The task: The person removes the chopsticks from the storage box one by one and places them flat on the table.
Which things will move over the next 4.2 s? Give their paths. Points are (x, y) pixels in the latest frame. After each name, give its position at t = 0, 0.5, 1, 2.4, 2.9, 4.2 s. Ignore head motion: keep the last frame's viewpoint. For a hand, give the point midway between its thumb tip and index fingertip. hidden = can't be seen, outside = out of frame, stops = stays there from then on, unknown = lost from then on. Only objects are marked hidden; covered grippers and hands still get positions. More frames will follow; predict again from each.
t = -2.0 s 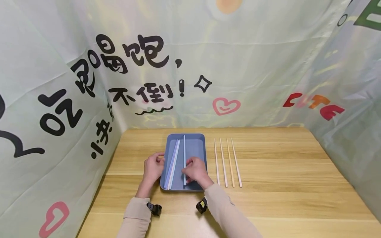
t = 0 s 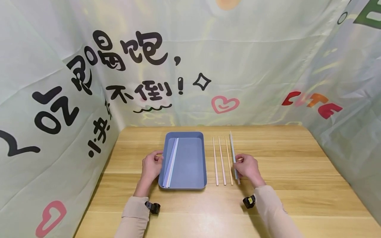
light teal chopstick: (233, 155) (239, 158) stops
right hand: (238, 163) (244, 166) (247, 167) (219, 155) (205, 157) (179, 171)

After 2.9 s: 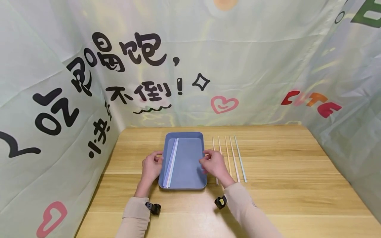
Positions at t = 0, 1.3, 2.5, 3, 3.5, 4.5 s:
light teal chopstick: (173, 163) (173, 163) (173, 163) (175, 162) (177, 163) (196, 150)
right hand: (205, 157) (178, 171) (175, 171) (177, 171) (179, 171) (199, 158)

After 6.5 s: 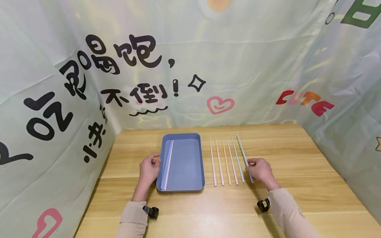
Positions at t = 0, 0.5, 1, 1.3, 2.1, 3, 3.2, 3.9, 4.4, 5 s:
right hand: (252, 166) (252, 167) (252, 167) (250, 161) (206, 155) (177, 170) (175, 172) stops

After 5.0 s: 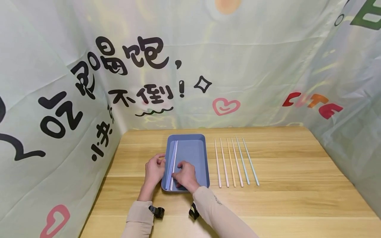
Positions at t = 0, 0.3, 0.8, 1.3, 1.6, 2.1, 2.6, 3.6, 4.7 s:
pale pink chopstick: (174, 165) (177, 166) (179, 166) (185, 163) (194, 159) (214, 156) (232, 158) (257, 162) (258, 162)
right hand: (177, 173) (178, 174) (181, 175) (187, 170) (197, 166) (218, 163) (236, 163) (263, 168) (264, 166)

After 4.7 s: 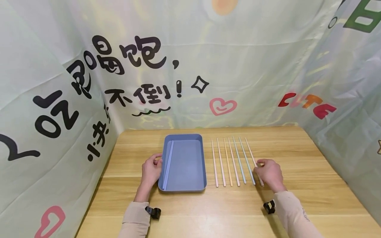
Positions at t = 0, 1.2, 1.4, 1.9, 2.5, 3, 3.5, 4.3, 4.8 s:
right hand: (260, 166) (211, 159) (206, 161) (197, 166) (188, 168) (181, 172) (179, 174) (174, 175) (172, 175)

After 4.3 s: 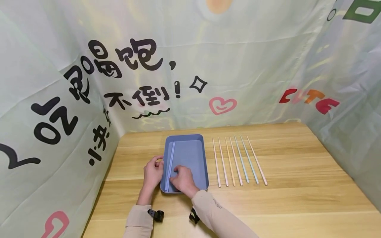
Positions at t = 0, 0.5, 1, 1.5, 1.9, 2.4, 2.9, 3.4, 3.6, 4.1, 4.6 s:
periwinkle blue chopstick: (171, 167) (171, 167) (171, 167) (173, 167) (176, 167) (191, 156) (221, 154) (248, 156) (257, 156) (263, 159) (263, 160)
right hand: (175, 176) (174, 176) (174, 176) (176, 177) (177, 178) (194, 164) (224, 159) (253, 161) (263, 163) (271, 166) (269, 165)

